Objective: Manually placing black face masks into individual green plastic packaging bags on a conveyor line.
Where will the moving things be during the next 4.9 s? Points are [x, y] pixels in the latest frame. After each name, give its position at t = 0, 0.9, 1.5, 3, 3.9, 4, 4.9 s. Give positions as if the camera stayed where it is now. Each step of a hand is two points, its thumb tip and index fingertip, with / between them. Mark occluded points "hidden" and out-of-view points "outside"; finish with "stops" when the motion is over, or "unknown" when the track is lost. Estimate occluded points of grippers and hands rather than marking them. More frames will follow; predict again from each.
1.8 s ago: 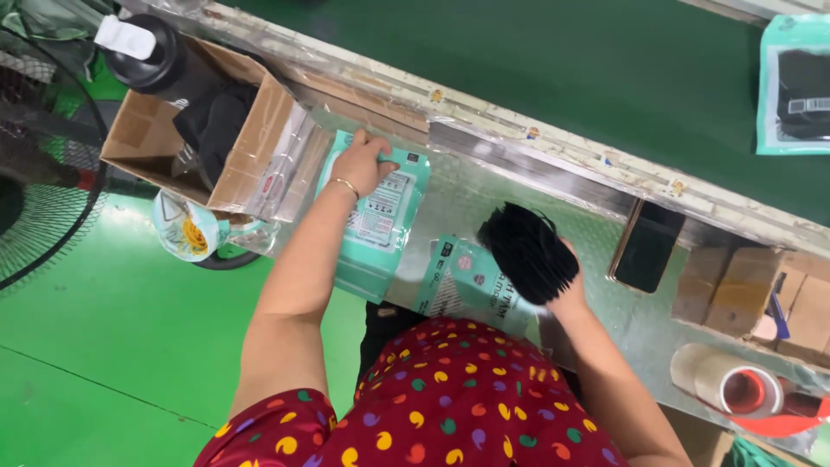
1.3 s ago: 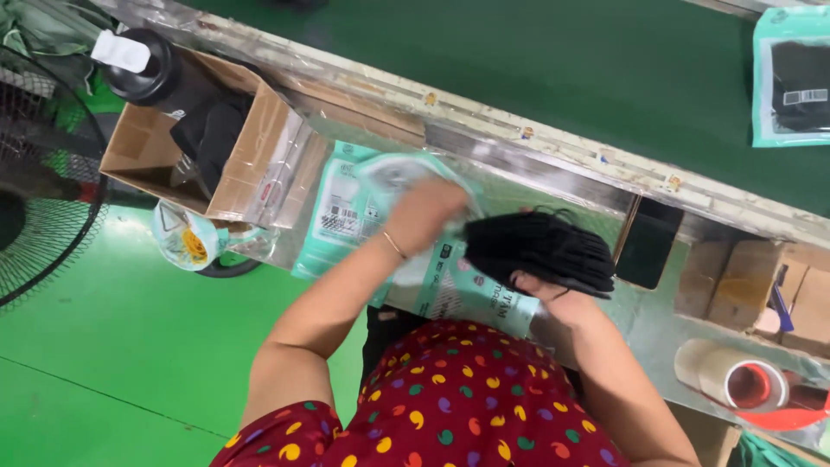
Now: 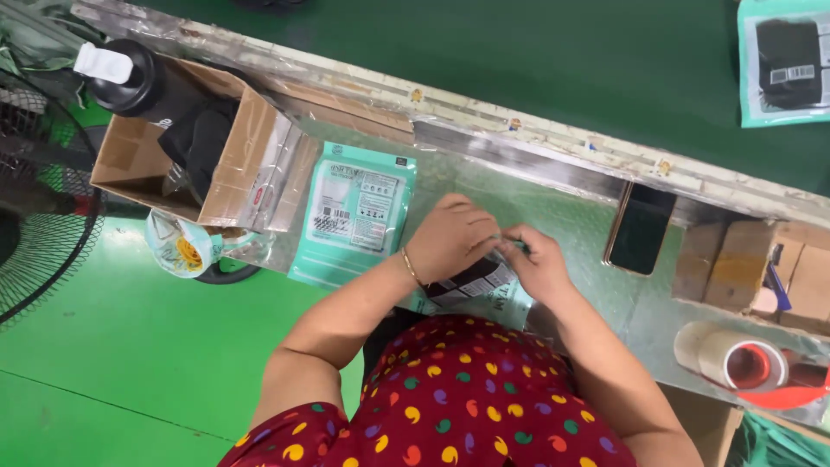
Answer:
stack of black face masks: [467, 274] [703, 65] stops
green plastic packaging bag: [473, 270] [697, 48] stops
stack of black face masks: hidden outside [493, 209] [525, 218] [466, 269] [468, 267] [769, 172]
green plastic packaging bag: [355, 210] [355, 210] [355, 210] [420, 189] [471, 266] [470, 265] [737, 157]
left hand: [494, 245]/[492, 236] [385, 31]/outside [482, 258]/[478, 179] [468, 254]/[489, 240] [496, 238]/[490, 230] [495, 238]/[491, 230] [352, 200]/[320, 169]
right hand: [498, 249]/[500, 239] [538, 239]/[537, 227] [489, 252]/[532, 188] [491, 252]/[494, 232] [500, 245]/[506, 233] [499, 244]/[501, 242] [662, 226]/[654, 216]

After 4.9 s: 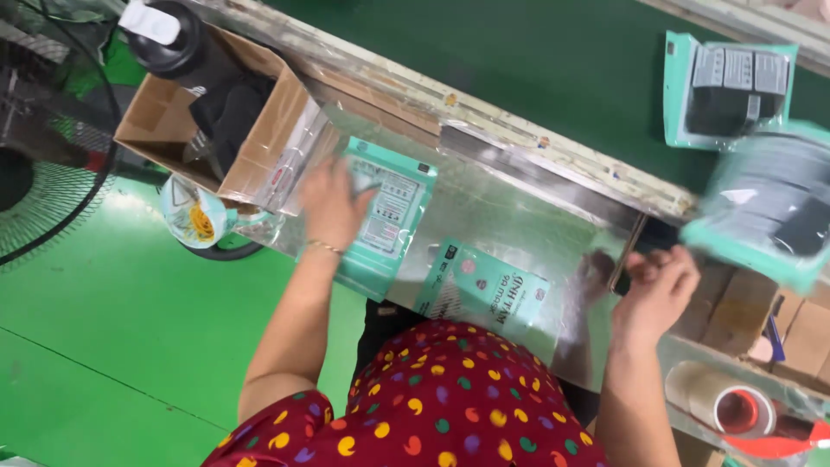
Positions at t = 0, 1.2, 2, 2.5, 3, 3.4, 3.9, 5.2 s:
stack of black face masks: [794, 223] [789, 186] hidden hidden hidden hidden hidden hidden
green plastic packaging bag: [768, 205] [785, 165] hidden hidden hidden hidden hidden hidden
stack of black face masks: outside outside outside outside outside [465, 32] [509, 250] [517, 269]
green plastic packaging bag: [386, 211] [386, 211] [386, 211] [386, 211] [386, 211] [386, 211] [386, 211] [400, 183]
left hand: [373, 195]/[347, 160] [541, 424]/[563, 418] [535, 314]/[537, 319] [528, 287]/[512, 267] [446, 50]/outside [451, 63]/[455, 50] [475, 273]/[485, 204] [412, 143]/[398, 128]
right hand: [674, 262]/[667, 252] [501, 255]/[506, 251] [509, 270]/[514, 266] [507, 263]/[515, 260] [506, 263]/[511, 259] [509, 254]/[532, 232] [493, 282]/[535, 231] [522, 279]/[525, 258]

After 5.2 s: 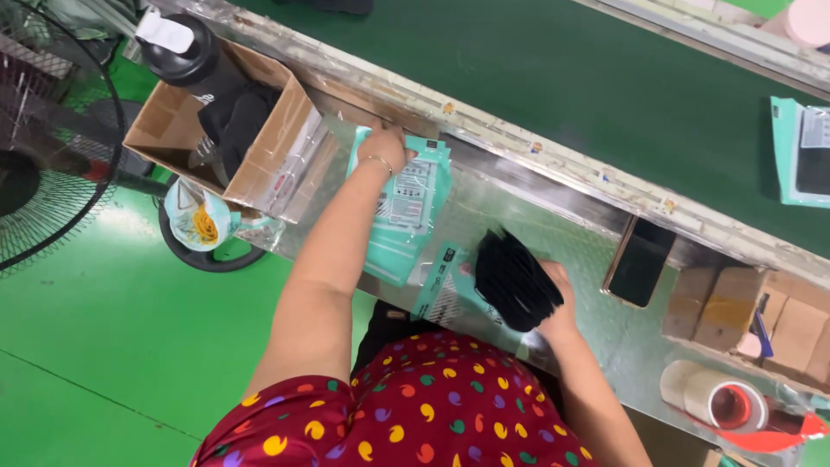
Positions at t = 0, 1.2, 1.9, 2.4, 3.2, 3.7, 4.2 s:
stack of black face masks: [516, 279] [555, 266] [489, 277] [487, 291] [786, 207] stops
green plastic packaging bag: [402, 195] [480, 238] [491, 276] [492, 288] [797, 198] stops
stack of black face masks: [335, 5] [335, 5] [335, 5] [335, 5] [414, 14] [522, 165] [533, 249]
left hand: [413, 158]/[400, 143] [496, 280]/[502, 278] [512, 243]/[513, 237] [516, 266]/[512, 257] [477, 80]/[481, 24] [486, 178]/[519, 169] [502, 298]/[532, 215]
right hand: [521, 288]/[524, 267] [509, 277]/[517, 253] [499, 288]/[497, 283] [514, 273]/[514, 271] [520, 272]/[527, 255] [533, 247]/[590, 219] [511, 278]/[597, 238]

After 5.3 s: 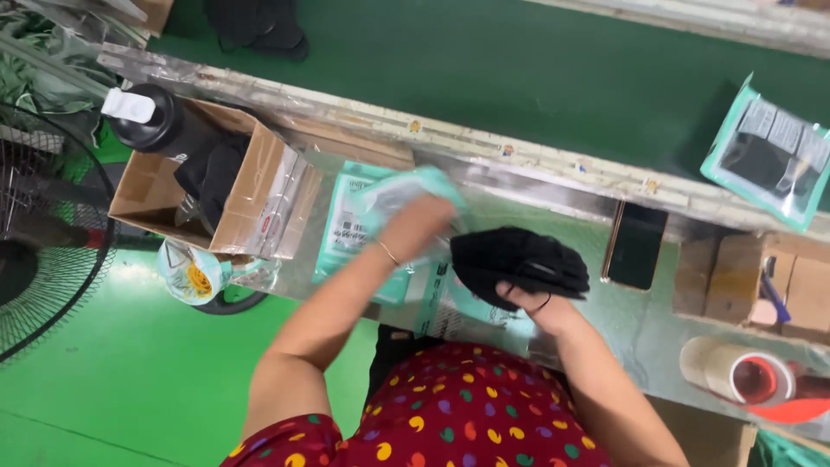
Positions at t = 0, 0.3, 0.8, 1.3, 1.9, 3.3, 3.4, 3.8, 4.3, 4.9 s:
stack of black face masks: [519, 265] [550, 253] [545, 249] [486, 291] [479, 289] outside outside hidden hidden hidden
green plastic packaging bag: [409, 208] [432, 216] [465, 231] [479, 291] [487, 287] outside outside outside hidden hidden
stack of black face masks: [255, 26] [255, 26] [255, 26] [255, 26] [255, 26] [255, 26] [255, 26] [255, 26] [255, 26] [381, 56]
left hand: [445, 224]/[448, 218] [457, 241]/[466, 233] [487, 265]/[505, 239] [507, 259]/[512, 263] [504, 260]/[496, 252] [408, 252]/[400, 219] [407, 251]/[399, 220] [405, 249]/[397, 219] [377, 149]/[362, 119] [404, 87]/[407, 79]
right hand: [500, 289]/[502, 282] [527, 267]/[535, 245] [504, 274]/[505, 260] [491, 312]/[489, 297] [508, 267]/[509, 262] [514, 258]/[517, 255] [516, 260]/[519, 256] [516, 259]/[519, 256] [513, 265]/[517, 260] [515, 258]/[524, 244]

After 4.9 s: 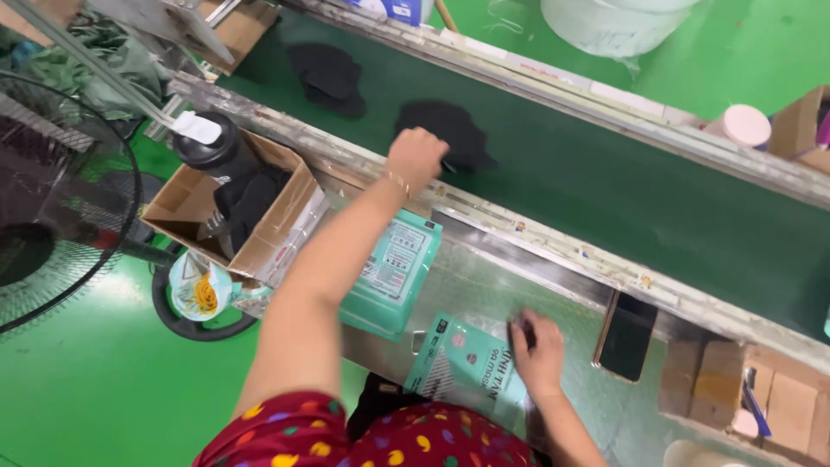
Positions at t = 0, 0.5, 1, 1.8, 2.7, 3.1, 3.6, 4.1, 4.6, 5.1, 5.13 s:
stack of black face masks: [444, 135] [495, 319] [489, 347] [518, 314] [465, 363] [460, 357] [461, 357] [468, 334] hidden hidden hidden
green plastic packaging bag: [396, 266] [396, 266] [396, 266] [435, 271] [466, 360] [469, 353] [468, 351] [481, 334] hidden hidden hidden
left hand: [435, 160]/[439, 154] [477, 336]/[486, 281] [454, 339]/[482, 304] [449, 302]/[459, 298] [494, 331]/[495, 327] [489, 333]/[483, 323] [490, 332]/[485, 319] [478, 310]/[468, 297] [409, 297]/[408, 265] [418, 285]/[406, 257] [418, 286]/[406, 258]
right hand: [512, 330]/[522, 317] [496, 350]/[527, 306] [486, 369]/[497, 322] [492, 341]/[497, 319] [471, 376]/[470, 356] [489, 348]/[491, 337] [496, 337]/[497, 337] [527, 334]/[529, 337] [546, 324]/[541, 319] [498, 320]/[500, 317] [498, 320]/[500, 317]

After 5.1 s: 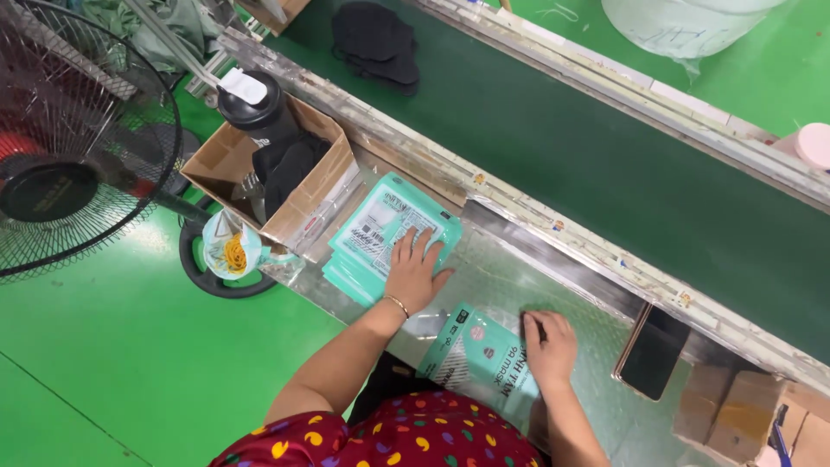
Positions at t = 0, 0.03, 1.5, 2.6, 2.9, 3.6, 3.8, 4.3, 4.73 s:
stack of black face masks: [376, 45] [376, 45] [598, 324] [519, 351] [548, 343] [553, 320] [528, 319] [473, 327] [471, 354]
green plastic packaging bag: [394, 233] [394, 233] [394, 233] [394, 233] [400, 254] [477, 287] [486, 335] [496, 325] [498, 357]
left hand: [448, 271]/[440, 242] [448, 272]/[440, 242] [505, 307]/[486, 248] [462, 276]/[478, 267] [429, 226]/[425, 216] [487, 339]/[511, 338] [503, 294]/[503, 278] [502, 271]/[487, 275] [515, 331]/[509, 322]
right hand: [527, 318]/[530, 315] [527, 318]/[530, 315] [582, 332]/[601, 312] [528, 351]/[526, 329] [525, 349]/[525, 329] [513, 334]/[519, 313] [523, 338]/[524, 320] [508, 358]/[510, 353] [515, 338]/[520, 334]

